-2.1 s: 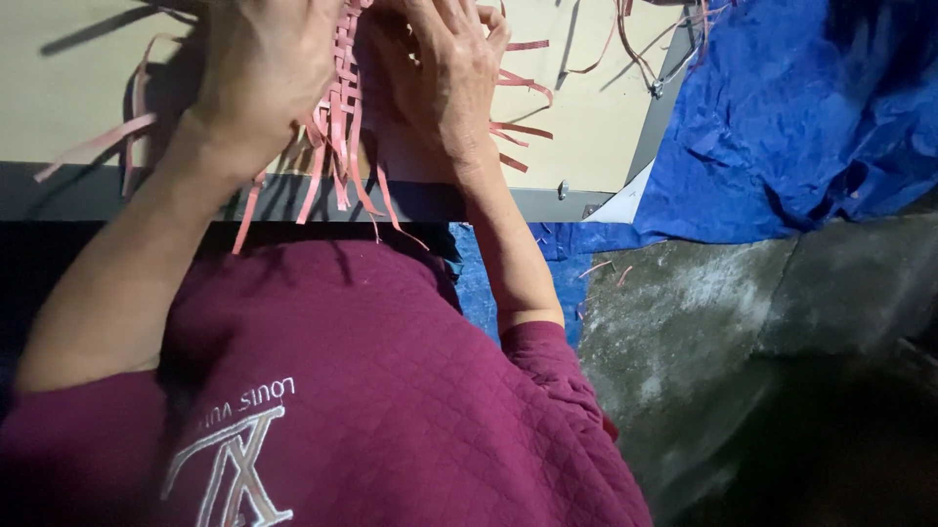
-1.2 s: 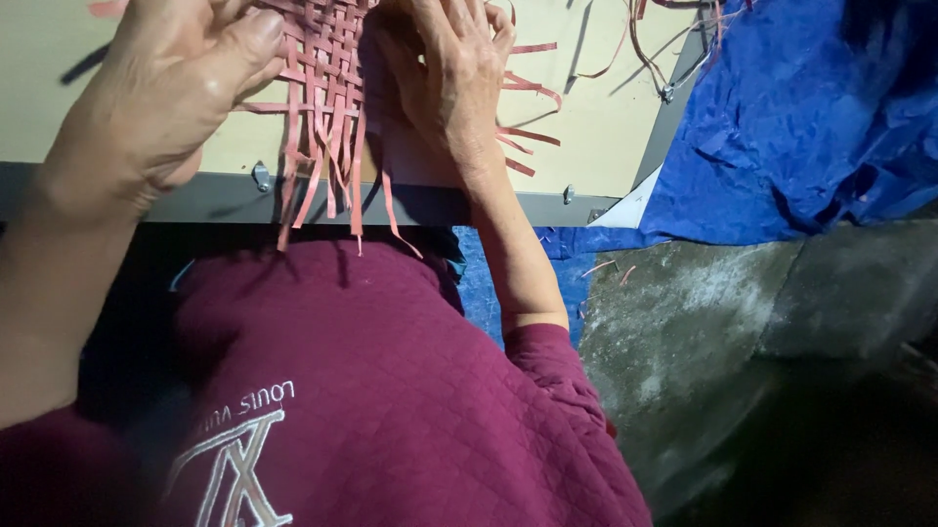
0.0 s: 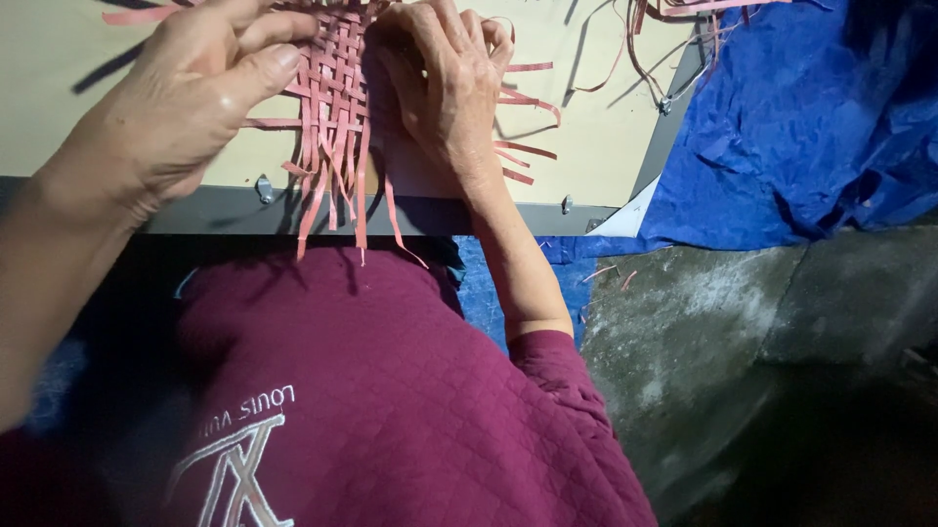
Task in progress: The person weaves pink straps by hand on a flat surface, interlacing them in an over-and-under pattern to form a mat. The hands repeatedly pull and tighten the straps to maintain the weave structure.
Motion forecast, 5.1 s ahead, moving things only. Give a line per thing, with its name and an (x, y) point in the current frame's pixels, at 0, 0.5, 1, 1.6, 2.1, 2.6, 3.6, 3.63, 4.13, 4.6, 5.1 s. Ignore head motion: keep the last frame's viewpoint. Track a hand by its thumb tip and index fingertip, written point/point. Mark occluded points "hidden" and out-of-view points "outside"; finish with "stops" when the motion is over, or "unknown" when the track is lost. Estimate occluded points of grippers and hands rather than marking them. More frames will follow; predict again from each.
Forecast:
pink woven strap mat: (339, 73) (340, 67) (342, 67) (336, 65) (383, 76) (389, 72) (379, 78) (378, 78) (380, 77) (375, 71) (375, 68)
left hand: (297, 60)/outside (303, 44)/outside (299, 43)/outside (320, 40)/outside (349, 61)/outside (352, 81)/(356, 76) (372, 112)/(349, 78) (372, 116)/(349, 78) (364, 110)/(349, 89) (366, 112)/(345, 87) (368, 108)/(343, 96)
right hand: (388, 47)/(395, 14) (386, 36)/(402, 24) (386, 38)/(397, 21) (388, 35)/(391, 13) (522, 73)/(522, 45) (429, 110)/(431, 84) (415, 90)/(415, 73) (416, 87)/(416, 73) (422, 71)/(420, 60) (420, 89)/(416, 58) (423, 83)/(420, 57)

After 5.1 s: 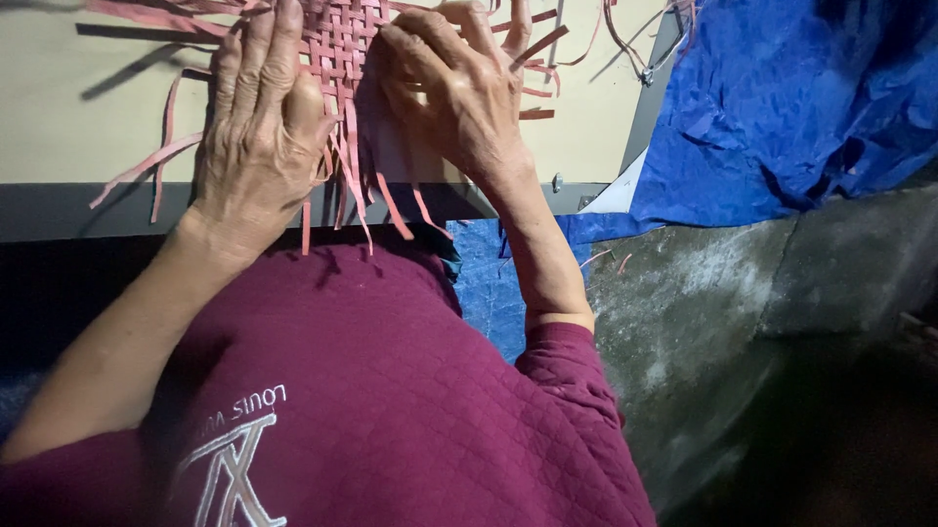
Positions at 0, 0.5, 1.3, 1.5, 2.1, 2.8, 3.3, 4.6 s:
left hand: (336, 89)/(308, 78) (343, 101)/(308, 102) (298, 82)/(307, 73) (295, 73)/(304, 72) (305, 63)/(300, 72) (281, 89)/(311, 19) (279, 74)/outside (283, 70)/outside
right hand: (390, 60)/(383, 31) (400, 73)/(385, 30) (376, 96)/(381, 36) (377, 94)/(382, 35) (393, 83)/(389, 47) (379, 71)/(382, 19) (384, 74)/(381, 20) (376, 89)/(385, 37)

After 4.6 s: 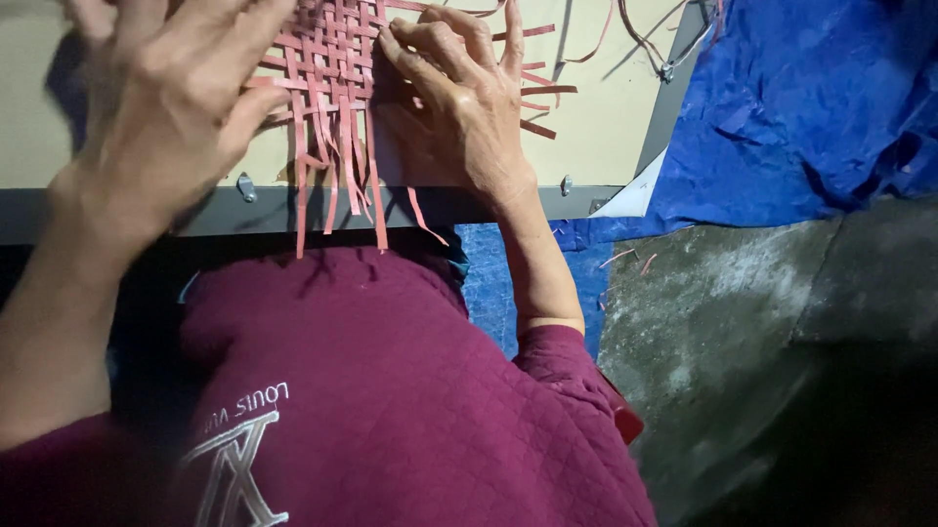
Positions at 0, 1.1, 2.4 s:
left hand: (281, 71)/outside (255, 13)/outside (237, 87)/(302, 13)

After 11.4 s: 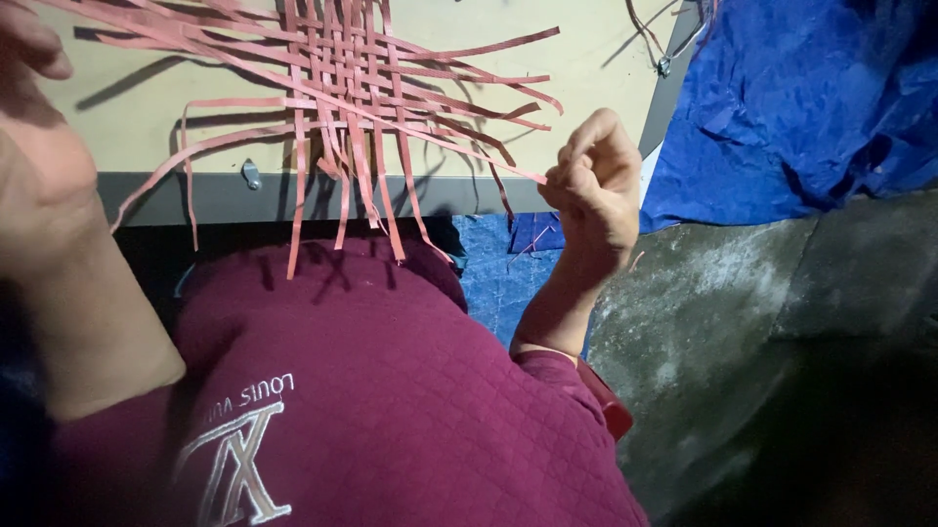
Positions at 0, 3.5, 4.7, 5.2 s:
pink woven strap mat: (344, 73) (344, 76) (327, 82) (322, 93)
long pink strap: (315, 94) (383, 51) (319, 32) (313, 45)
left hand: outside/(31, 41) outside (321, 41)/outside (326, 60)/(279, 41)
right hand: (566, 166)/(574, 162) (472, 18)/outside (350, 13)/(376, 40) (334, 49)/(325, 51)

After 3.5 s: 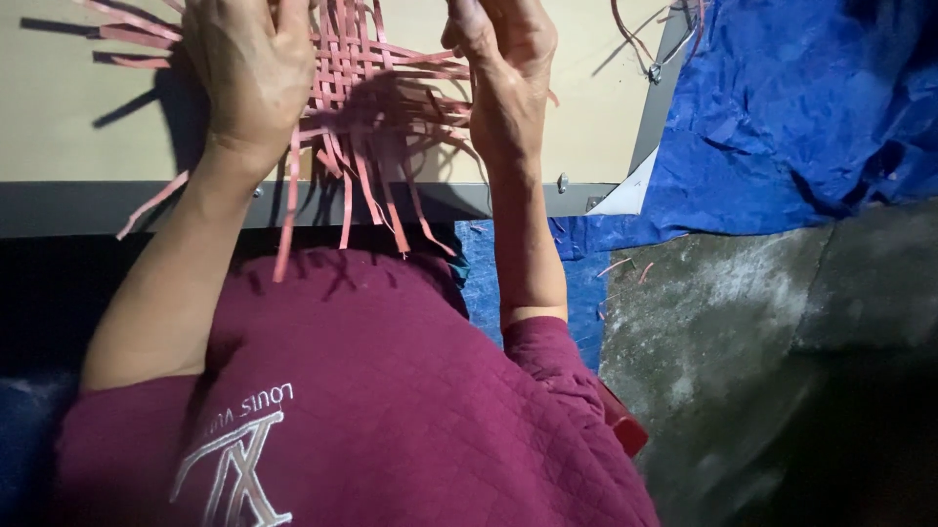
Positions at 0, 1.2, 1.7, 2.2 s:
pink woven strap mat: (346, 73) (330, 80) (326, 89) (319, 77)
long pink strap: (381, 47) (323, 36) (317, 47) (321, 23)
left hand: outside (327, 47)/outside (331, 64)/(287, 45) (271, 60)/outside
right hand: (460, 7)/outside (351, 16)/(376, 40) (337, 48)/(328, 49) (382, 34)/(389, 18)

